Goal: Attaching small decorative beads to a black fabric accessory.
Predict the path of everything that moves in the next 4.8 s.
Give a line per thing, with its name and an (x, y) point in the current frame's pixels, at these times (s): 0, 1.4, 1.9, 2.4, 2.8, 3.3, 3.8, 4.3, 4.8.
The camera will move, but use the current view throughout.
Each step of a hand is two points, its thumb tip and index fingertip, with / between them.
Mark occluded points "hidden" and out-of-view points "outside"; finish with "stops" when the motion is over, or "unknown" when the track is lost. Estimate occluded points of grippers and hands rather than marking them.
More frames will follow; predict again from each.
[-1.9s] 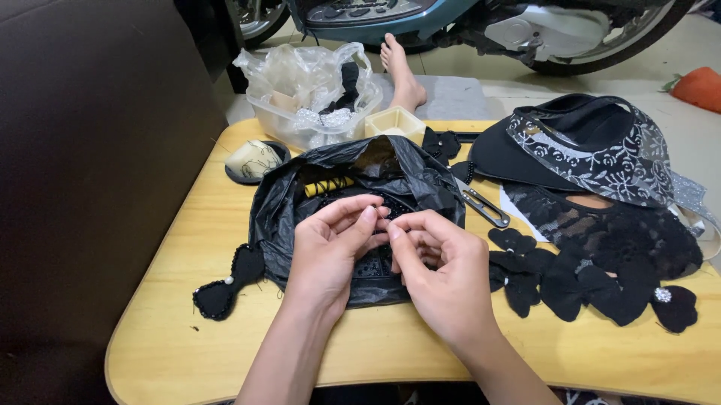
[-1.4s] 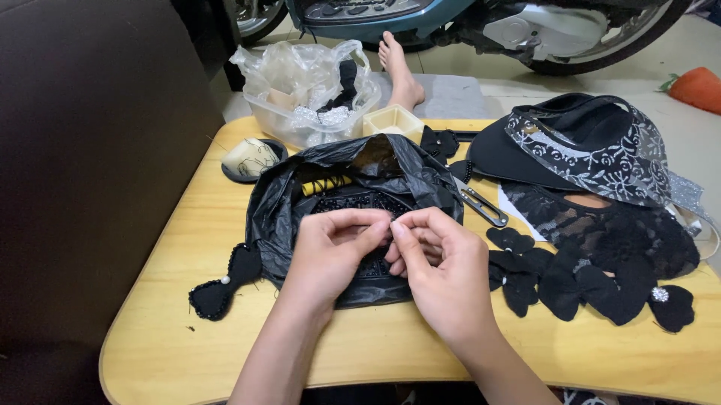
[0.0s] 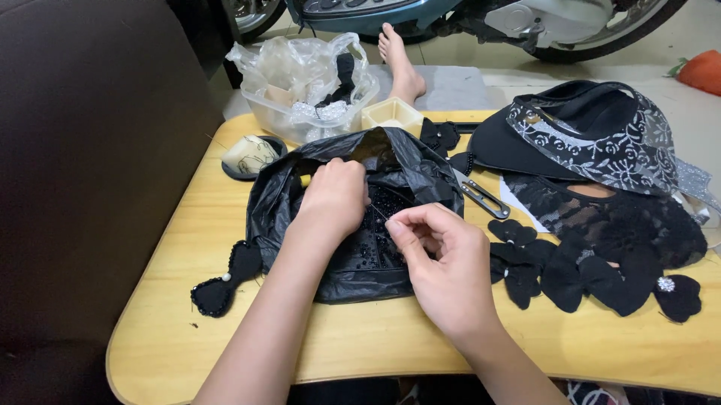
left hand: (361, 200)/(362, 197) (369, 202)/(360, 201) (370, 203)/(360, 198) (381, 210)/(372, 205) (371, 202)/(373, 198) (367, 202)/(364, 193) (371, 205)/(365, 191) (388, 218)/(382, 196) (354, 236)/(355, 205)
right hand: (392, 223)/(388, 231) (387, 223)/(379, 218) (387, 222)/(379, 218) (391, 221)/(383, 217) (389, 223)/(381, 220) (384, 226)/(378, 223) (386, 225)/(380, 221) (384, 225)/(405, 199) (449, 182)/(445, 194)

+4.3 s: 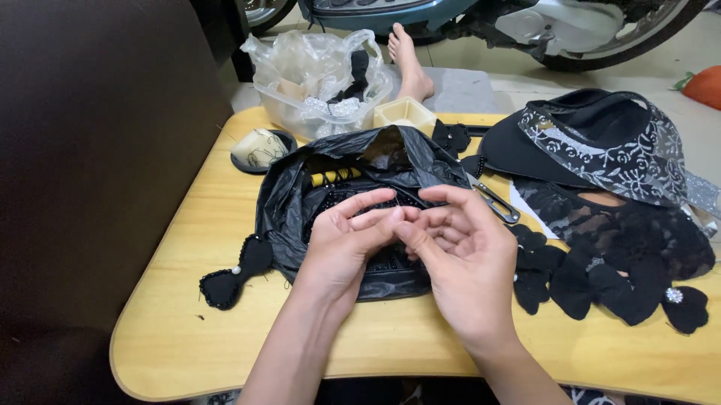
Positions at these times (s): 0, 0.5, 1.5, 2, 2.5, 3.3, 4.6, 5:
black fabric bow with pearl: (237, 272) (237, 272) (340, 294) (312, 297) (382, 245) (407, 253) (406, 238) (318, 216)
sewing needle with thread: hidden hidden hidden hidden (405, 214) hidden (413, 193) (439, 187)
left hand: (401, 217)/(394, 194) (367, 233)/(369, 202) (412, 242)/(407, 211) (399, 248)/(397, 234) (390, 228)/(394, 222) (410, 212)/(409, 222) (396, 200)/(397, 203) (300, 179)/(302, 180)
right hand: (398, 223)/(419, 198) (466, 183)/(461, 195) (406, 222)/(391, 204) (384, 229)/(420, 276) (414, 214)/(419, 233) (415, 208)/(412, 212) (427, 200)/(426, 203) (447, 189)/(447, 193)

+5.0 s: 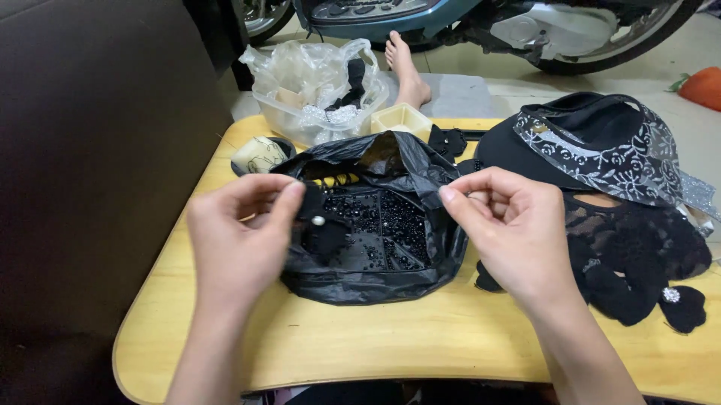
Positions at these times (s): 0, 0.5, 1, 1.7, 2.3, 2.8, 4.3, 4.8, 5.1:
black fabric bow with pearl: (318, 222) (317, 228) (379, 231) (383, 233) (392, 229) (411, 252) (324, 239) (342, 242) (365, 255)
sewing needle with thread: (436, 191) (481, 170) (380, 190) (383, 200) hidden hidden (457, 171) (457, 173) (404, 206)
left hand: (299, 185)/(302, 187) (299, 192)/(301, 193) (363, 197)/(363, 194) (375, 199)/(373, 195) (378, 200)/(381, 198) (416, 223)/(419, 216) (335, 203)/(345, 203) (360, 208)/(366, 208) (386, 231)/(394, 226)
right hand: (444, 193)/(443, 197) (512, 153)/(509, 169) (389, 217)/(371, 201) (395, 222)/(382, 212) (395, 207)/(396, 221) (415, 198)/(405, 198) (460, 177)/(453, 199) (454, 184)/(445, 201) (414, 207)/(412, 207)

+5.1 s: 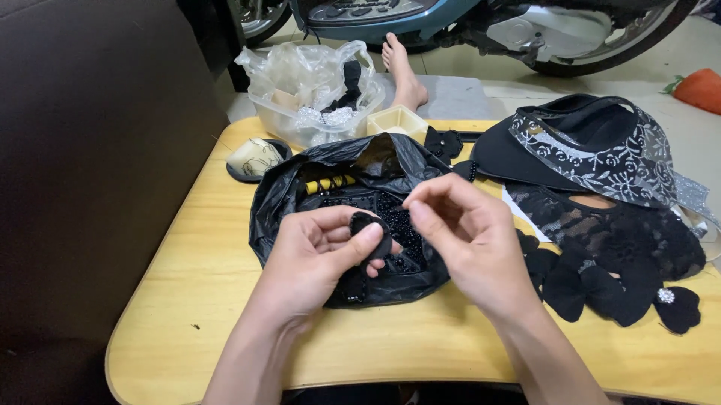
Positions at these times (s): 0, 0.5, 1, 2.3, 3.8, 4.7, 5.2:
black fabric bow with pearl: (360, 256) (368, 254) (368, 255) (369, 255) (365, 259) (339, 269) (351, 272)
sewing needle with thread: (400, 208) (397, 224) (396, 227) (399, 224) (381, 233) (399, 216) (385, 241)
left hand: (382, 233)/(389, 228) (389, 236)/(394, 238) (392, 239)/(397, 239) (390, 238)/(397, 236) (389, 243)/(385, 240) (364, 249)/(366, 255) (380, 252)/(383, 259)
right hand: (409, 209)/(407, 209) (408, 215)/(407, 221) (404, 218)/(406, 226) (408, 216)/(407, 222) (390, 244)/(386, 229) (412, 207)/(407, 215) (392, 226)/(388, 229)

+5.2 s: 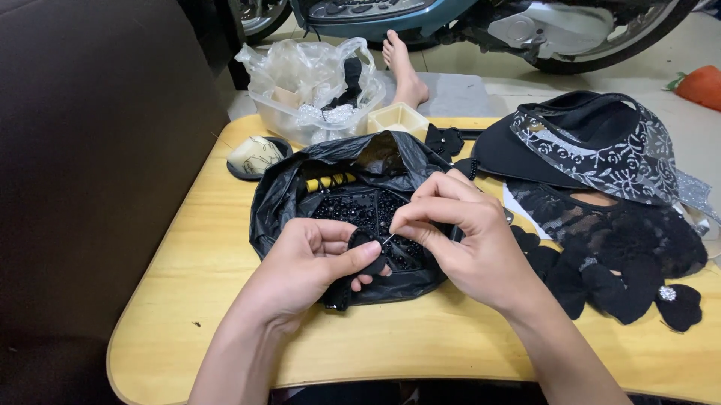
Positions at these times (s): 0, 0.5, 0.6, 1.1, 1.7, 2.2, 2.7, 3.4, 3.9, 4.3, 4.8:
black fabric bow with pearl: (354, 270) (355, 269) (355, 268) (359, 249) (365, 237) (314, 216) (372, 238) (388, 255) (378, 254) (371, 249) (365, 245)
sewing needle with thread: (388, 239) (388, 247) (389, 249) (385, 240) (380, 225) (439, 210) (420, 180) (395, 211) (391, 218) (387, 221) (409, 205)
left hand: (383, 250)/(386, 257) (388, 254)/(388, 263) (389, 252)/(390, 263) (384, 225)/(384, 216) (375, 204)/(371, 199) (305, 172)/(309, 167) (382, 201)/(384, 201) (387, 219)/(391, 211) (378, 216)/(379, 213) (369, 210)/(369, 210) (360, 206)/(362, 206)
right hand: (395, 224)/(391, 227) (397, 233)/(394, 239) (394, 238)/(392, 241) (400, 219)/(388, 202) (384, 217)/(397, 213) (458, 219)/(451, 231) (428, 196)/(423, 186) (398, 218)/(389, 223) (399, 218)/(400, 236) (397, 221)/(399, 231) (421, 212)/(422, 225)

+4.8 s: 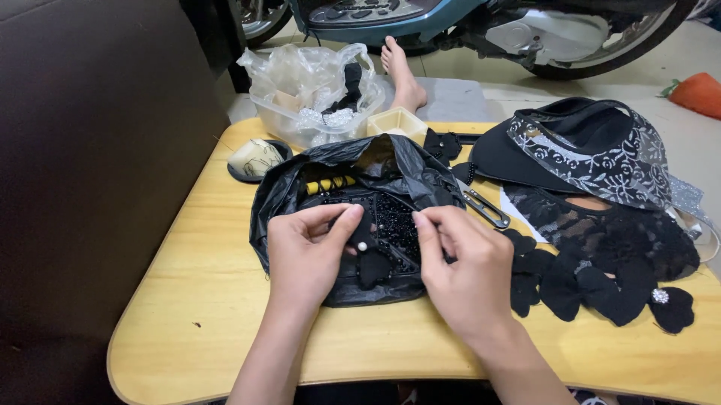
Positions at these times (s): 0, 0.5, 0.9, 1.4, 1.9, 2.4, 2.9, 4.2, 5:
black fabric bow with pearl: (364, 247) (369, 250) (365, 249) (366, 248) (364, 248) (364, 248) (315, 235) (319, 275) (322, 333)
sewing needle with thread: (408, 208) (402, 214) (399, 215) (394, 217) (407, 209) (402, 213) (410, 206) (394, 218) (396, 229)
left hand: (359, 209)/(361, 209) (367, 213)/(367, 213) (362, 212)/(363, 213) (362, 212)/(362, 211) (360, 211)/(362, 212) (361, 212)/(361, 212) (309, 196)/(314, 196) (314, 226)/(313, 220) (355, 265)/(352, 269)
right hand: (419, 215)/(420, 228) (414, 219)/(414, 229) (409, 220)/(410, 231) (405, 220)/(403, 232) (420, 215)/(418, 228) (414, 219)/(411, 230) (427, 214)/(423, 228) (398, 228)/(395, 235) (403, 245)/(401, 234)

